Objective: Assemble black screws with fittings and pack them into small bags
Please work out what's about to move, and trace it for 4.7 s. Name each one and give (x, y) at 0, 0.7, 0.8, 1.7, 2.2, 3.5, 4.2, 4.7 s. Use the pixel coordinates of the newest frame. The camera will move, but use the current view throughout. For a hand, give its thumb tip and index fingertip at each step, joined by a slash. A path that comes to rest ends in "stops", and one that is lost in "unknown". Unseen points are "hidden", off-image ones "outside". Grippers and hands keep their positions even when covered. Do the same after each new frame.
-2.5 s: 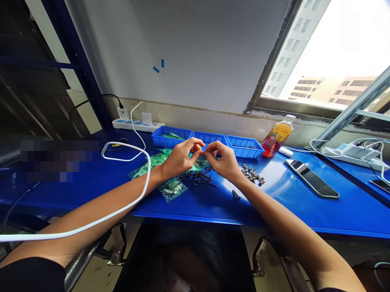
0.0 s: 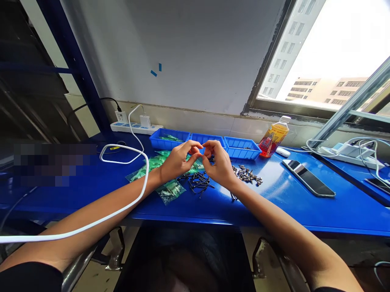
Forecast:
small green bag of fittings: (199, 159) (198, 160) (198, 160) (199, 159) (203, 150) (205, 156) (202, 158) (202, 158)
right hand: (206, 157)/(201, 149) (201, 153)/(201, 155) (202, 153)/(202, 155) (202, 157)/(204, 160) (203, 155)/(205, 161) (209, 146)/(211, 151) (205, 152)/(206, 157) (205, 152)/(206, 156)

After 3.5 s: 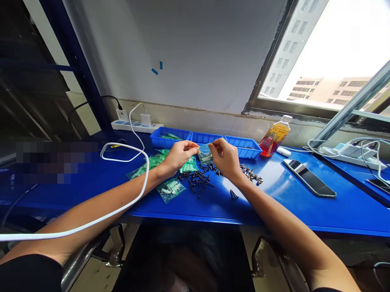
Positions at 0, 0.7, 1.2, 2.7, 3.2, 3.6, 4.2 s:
right hand: (209, 145)/(211, 150) (205, 151)/(206, 156) (205, 151)/(206, 154) (203, 154)/(205, 159) (206, 153)/(211, 158) (206, 155)/(210, 158) (205, 154)/(206, 155)

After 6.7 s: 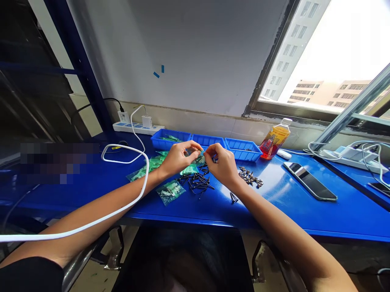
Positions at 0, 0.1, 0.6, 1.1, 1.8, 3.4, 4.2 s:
small green bag of fittings: (199, 158) (198, 158) (196, 158) (191, 158) (191, 161) (191, 160) (193, 167)
right hand: (205, 153)/(206, 155) (206, 152)/(206, 153) (205, 150)/(208, 153) (205, 155)/(196, 151) (204, 156)/(195, 154) (204, 159)/(196, 155) (203, 162)/(198, 163)

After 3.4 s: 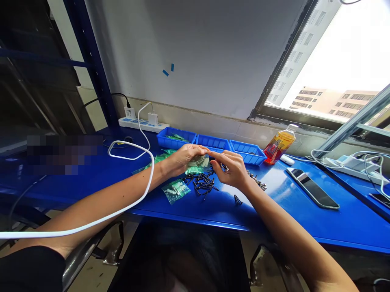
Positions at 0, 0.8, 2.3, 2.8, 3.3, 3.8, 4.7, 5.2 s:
small green bag of fittings: (199, 161) (200, 167) (208, 155) (207, 150) (209, 154) (184, 134) hidden hidden
small green bag of fittings: (176, 191) (176, 191) (176, 191) (176, 191) (176, 191) (176, 191) (176, 191) (170, 196)
right hand: (212, 161)/(205, 156) (210, 163)/(206, 163) (213, 158)/(214, 155) (213, 157)/(209, 159) (213, 154)/(210, 161) (213, 153)/(207, 158) (210, 165)/(208, 169) (178, 219)/(175, 204)

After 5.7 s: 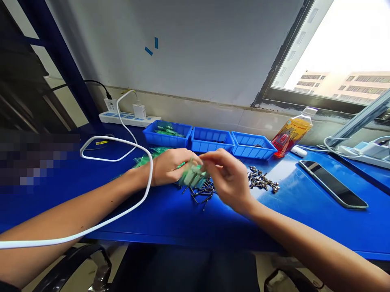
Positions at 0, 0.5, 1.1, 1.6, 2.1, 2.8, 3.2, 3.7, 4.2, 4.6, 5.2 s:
small green bag of fittings: (193, 174) (203, 161) (198, 165) (203, 156) (208, 150) (208, 151) (204, 155) (204, 157) (205, 160) stops
left hand: (197, 164)/(199, 169) (200, 154)/(196, 158) (199, 157)/(197, 159) (202, 153)/(197, 158) (203, 166)/(198, 164) (202, 162)/(197, 166) (202, 159)/(196, 162) (204, 159)/(199, 162) stops
right hand: (204, 163)/(196, 164) (195, 162)/(198, 159) (197, 167)/(205, 175) (200, 163)/(202, 171) (206, 155)/(206, 162) (205, 153)/(206, 158) (207, 153)/(206, 162) (207, 163)/(204, 164) (204, 162)/(206, 168) (205, 164)/(205, 168) (204, 168)/(204, 171)

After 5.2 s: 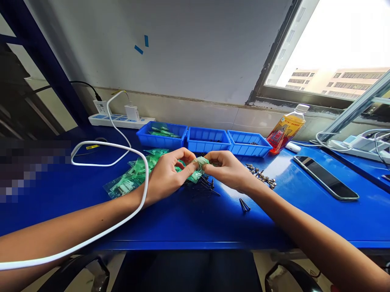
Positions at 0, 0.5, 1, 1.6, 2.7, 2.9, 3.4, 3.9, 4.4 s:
left hand: (202, 162)/(196, 165) (202, 161)/(197, 166) (203, 163)/(196, 166) (209, 166)/(199, 169) (207, 167)/(196, 171) (210, 168)/(196, 172) (197, 158)/(193, 158) (198, 160)/(195, 160) (193, 158)/(193, 162)

